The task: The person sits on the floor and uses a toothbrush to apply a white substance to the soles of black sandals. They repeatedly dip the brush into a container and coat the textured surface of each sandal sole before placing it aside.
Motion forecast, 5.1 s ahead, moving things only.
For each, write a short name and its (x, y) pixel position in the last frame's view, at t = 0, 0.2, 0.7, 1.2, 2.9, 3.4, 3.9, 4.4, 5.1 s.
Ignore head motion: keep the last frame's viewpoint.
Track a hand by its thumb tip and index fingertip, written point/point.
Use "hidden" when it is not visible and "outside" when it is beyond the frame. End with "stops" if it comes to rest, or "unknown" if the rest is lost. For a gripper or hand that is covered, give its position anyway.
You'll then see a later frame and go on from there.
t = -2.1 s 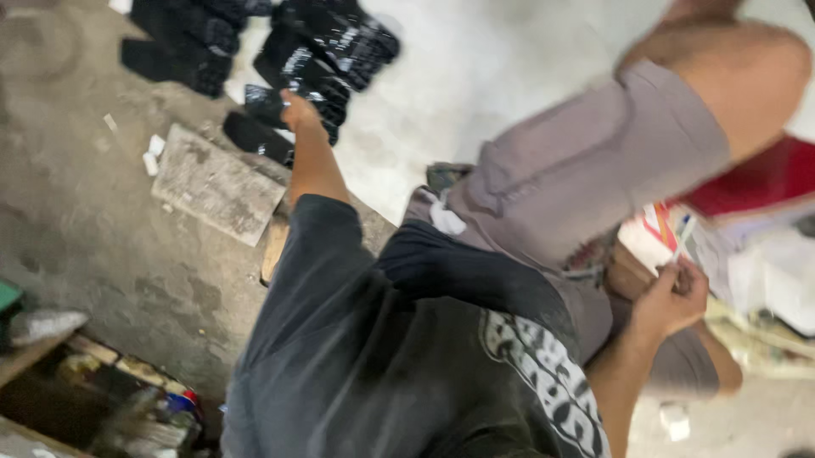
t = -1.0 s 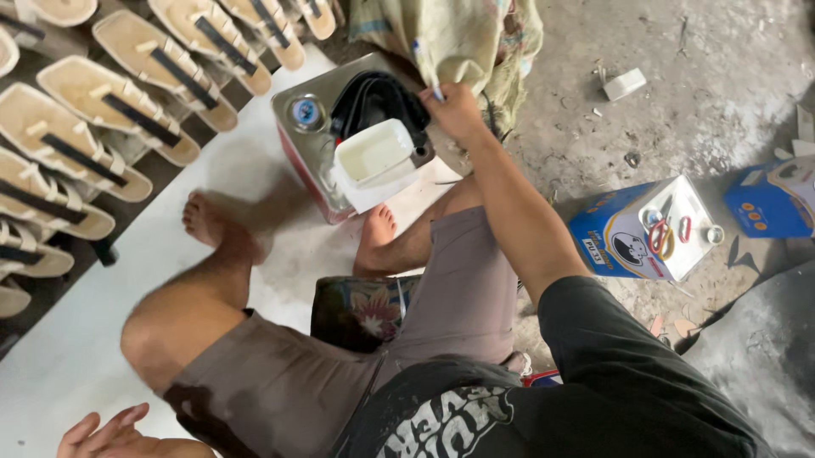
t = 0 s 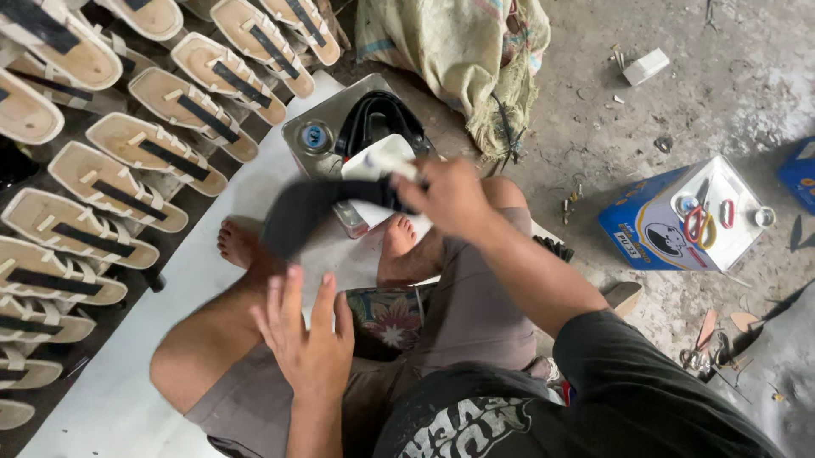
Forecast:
white and blue toothbrush: (397, 169) (416, 214) (404, 257) (392, 290) (357, 314) (352, 318) (373, 330) (384, 334) (377, 336)
black sandal sole: (329, 204) (336, 267) (363, 295) (309, 313) (344, 308) (339, 307) (356, 309) (366, 313) (365, 325)
bunch of banknotes: hidden hidden hidden hidden hidden (567, 25) (422, 229) (410, 288) (403, 289)
left hand: (334, 295)/(317, 278) (311, 285)/(283, 254) (338, 310)/(344, 300) (295, 314)/(298, 275) (347, 298)/(347, 285) (339, 301)/(341, 285) (361, 318)/(362, 290) (370, 318)/(375, 293) (365, 317)/(374, 299)
right hand: (404, 180)/(412, 173) (403, 241)/(393, 244) (392, 290)/(387, 283) (387, 315)/(384, 293) unknown

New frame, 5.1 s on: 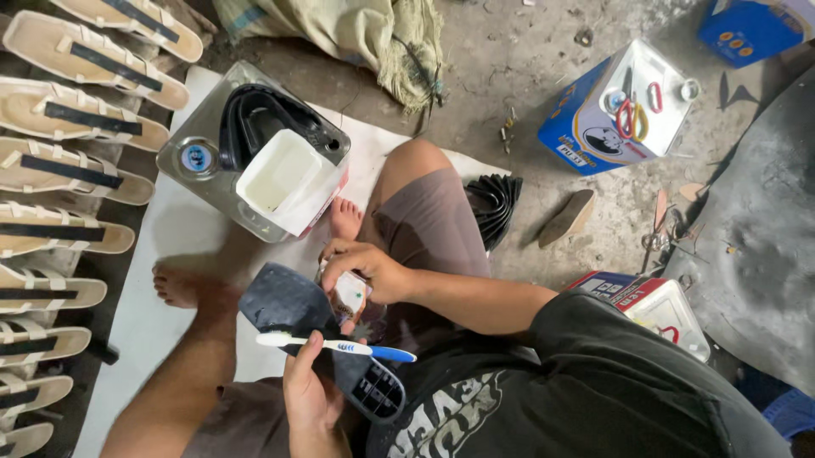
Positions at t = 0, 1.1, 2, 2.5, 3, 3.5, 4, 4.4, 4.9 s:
white and blue toothbrush: (336, 345) (310, 296) (344, 194) (325, 234) (303, 218) (327, 236) (298, 228) (297, 222) (299, 242)
black sandal sole: (321, 338) (281, 300) (326, 217) (308, 247) (295, 238) (290, 248) (285, 252) (287, 248) (287, 264)
bunch of banknotes: (346, 291) (275, 251) (311, 329) outside outside hidden hidden hidden hidden
left hand: (316, 332)/(323, 307) (268, 330)/(277, 288) (289, 350)/(294, 342) outside outside/(291, 450) (274, 433)/outside (196, 382)/(157, 389) (204, 388)/(154, 399) (198, 356)/(130, 371)
right hand: (340, 302)/(332, 287) (329, 319)/(324, 279) (351, 240)/(352, 218) (330, 262)/(327, 240) (324, 255)/(319, 229) (336, 265)/(341, 234) (319, 261)/(317, 231) (317, 258)/(317, 232) (323, 275)/(323, 251)

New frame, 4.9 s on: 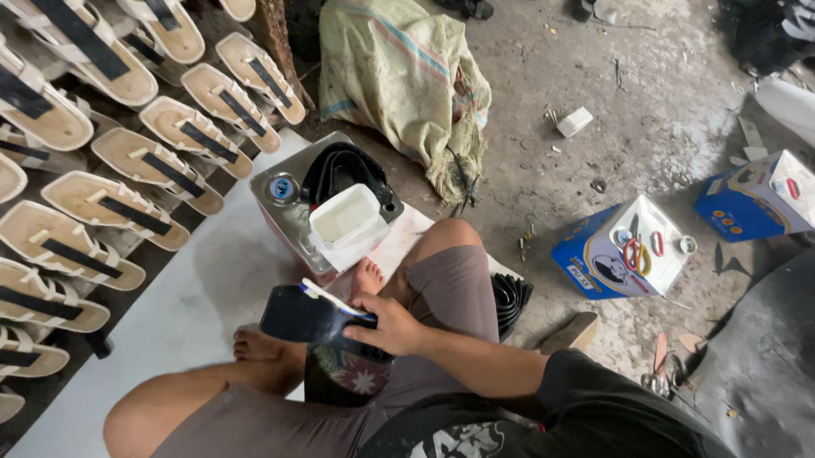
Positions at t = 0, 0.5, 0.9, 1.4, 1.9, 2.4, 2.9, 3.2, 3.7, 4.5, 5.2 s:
white and blue toothbrush: (337, 303) (339, 299) (352, 301) (336, 220) (383, 254) (330, 338) (339, 293) (333, 344) (357, 321) (364, 321) (383, 267)
black sandal sole: (321, 321) (314, 328) (298, 352) (321, 415) (306, 386) (320, 378) (314, 393) (315, 391) (311, 407) (302, 395) (299, 371)
left hand: (222, 385)/(160, 382) (274, 404)/(225, 370) (281, 367)/(309, 330) (255, 414)/(320, 369) (220, 415)/(285, 349) (234, 401)/(301, 337) (227, 413)/(296, 344) (221, 417)/(298, 346) (220, 421)/(296, 351) (210, 422)/(280, 351) (228, 420)/(286, 353)
right hand: (351, 339)/(354, 317) (353, 339)/(345, 325) (369, 326)/(355, 322) (367, 217)/(351, 214) (399, 252)/(387, 247) (346, 334)/(340, 333) (357, 297)/(351, 294) (355, 337)/(347, 337) (372, 316)/(369, 318) (384, 307)/(377, 308) (393, 265)/(386, 260)

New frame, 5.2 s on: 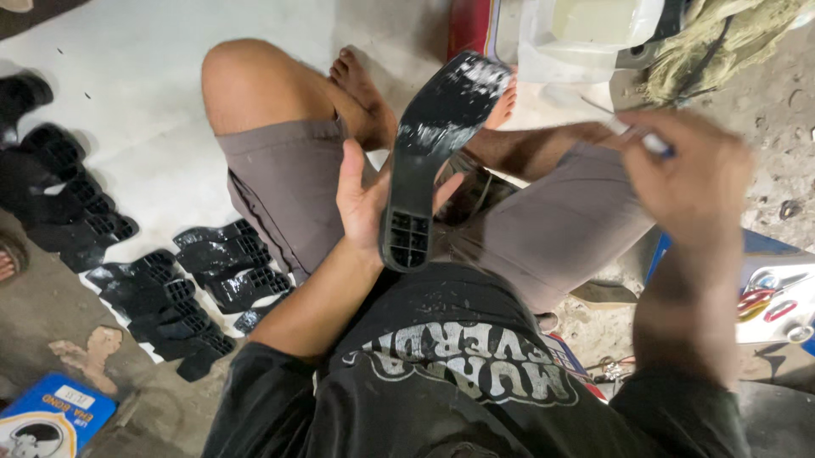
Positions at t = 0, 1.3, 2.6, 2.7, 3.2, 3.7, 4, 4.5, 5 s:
white and blue toothbrush: (618, 125) (499, 171) (529, 176) (539, 136) (635, 40) (533, 190) (538, 188) (548, 165) (507, 216)
black sandal sole: (430, 155) (459, 157) (464, 108) (454, 116) (433, 96) (437, 88) (422, 95) (323, 190) (403, 245)
left hand: (339, 143)/(428, 125) (335, 148)/(445, 111) (456, 199)/(477, 148) (439, 180)/(459, 142) (408, 171)/(437, 146) (433, 187)/(446, 152) (429, 200)/(438, 143) (456, 200)/(438, 156) (460, 161)/(425, 168)
right hand: (635, 133)/(629, 119) (518, 188)/(516, 177) (513, 211)/(519, 183) (548, 165)/(547, 148) (661, 37)/(658, 19) (550, 198)/(550, 185) (559, 191)/(566, 183) (569, 170)/(582, 166) (533, 209)/(538, 209)

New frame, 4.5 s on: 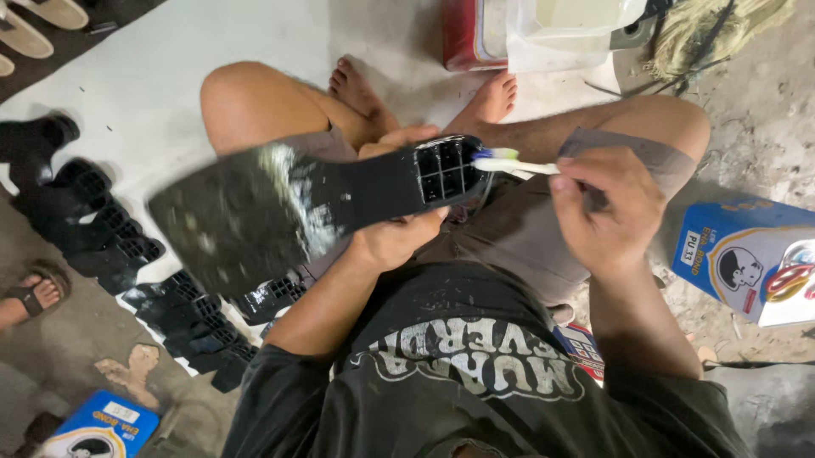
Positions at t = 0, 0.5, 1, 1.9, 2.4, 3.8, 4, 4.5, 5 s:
white and blue toothbrush: (537, 168) (499, 220) (476, 219) (469, 111) (483, 115) hidden (795, 112) (658, 22) (689, 19)
black sandal sole: (318, 204) (400, 253) (420, 257) (241, 247) (283, 321) stops
black sandal sole: hidden hidden hidden hidden hidden hidden (567, 102) (456, 212) (450, 186)
left hand: (447, 207)/(425, 166) (451, 169)/(415, 178) (425, 178)/(421, 159) (250, 268)/(255, 249) (289, 315)/(304, 290) (381, 125)/(359, 91) (460, 132)/(478, 92) (467, 216)/(482, 171) (454, 206)/(457, 114)
right hand: (560, 172)/(571, 168) (526, 213)/(529, 213) (502, 221)/(507, 214) (488, 122)/(484, 113) (498, 130)/(495, 121) unknown

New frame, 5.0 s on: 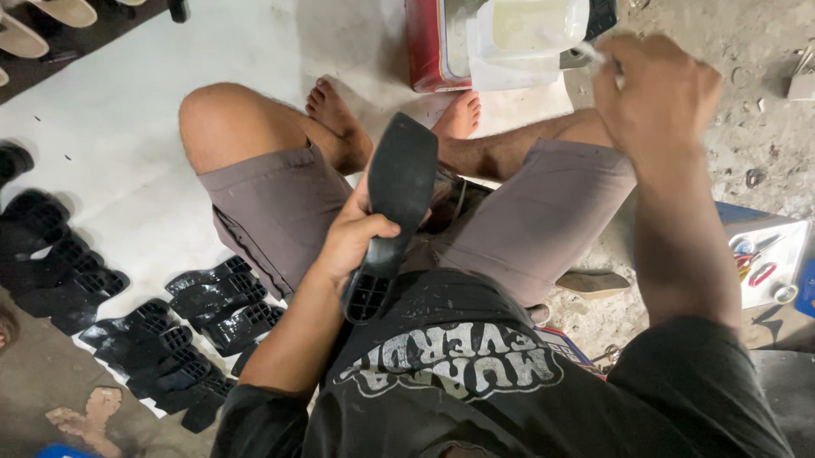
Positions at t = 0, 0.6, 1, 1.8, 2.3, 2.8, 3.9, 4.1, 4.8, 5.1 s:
white and blue toothbrush: (588, 53) (468, 180) (515, 138) (506, 152) (484, 191) hidden (473, 180) (461, 198) (475, 187) (491, 252)
black sandal sole: (392, 214) (425, 215) (426, 223) (407, 228) (383, 207) (417, 231) (435, 205) (419, 189) (412, 183) (399, 166)
left hand: (396, 233)/(394, 146) (430, 253)/(417, 148) (423, 260)/(416, 157) (396, 262)/(405, 183) (387, 224)/(384, 168) (396, 270)/(413, 187) (420, 265)/(425, 168) (354, 198)/(409, 147) (285, 192)/(391, 138) (287, 178)/(373, 119)
right hand: (614, 73)/(605, 58) (483, 183)/(483, 175) (518, 160)/(518, 152) (532, 167)/(528, 155) (513, 189)/(509, 189) unknown

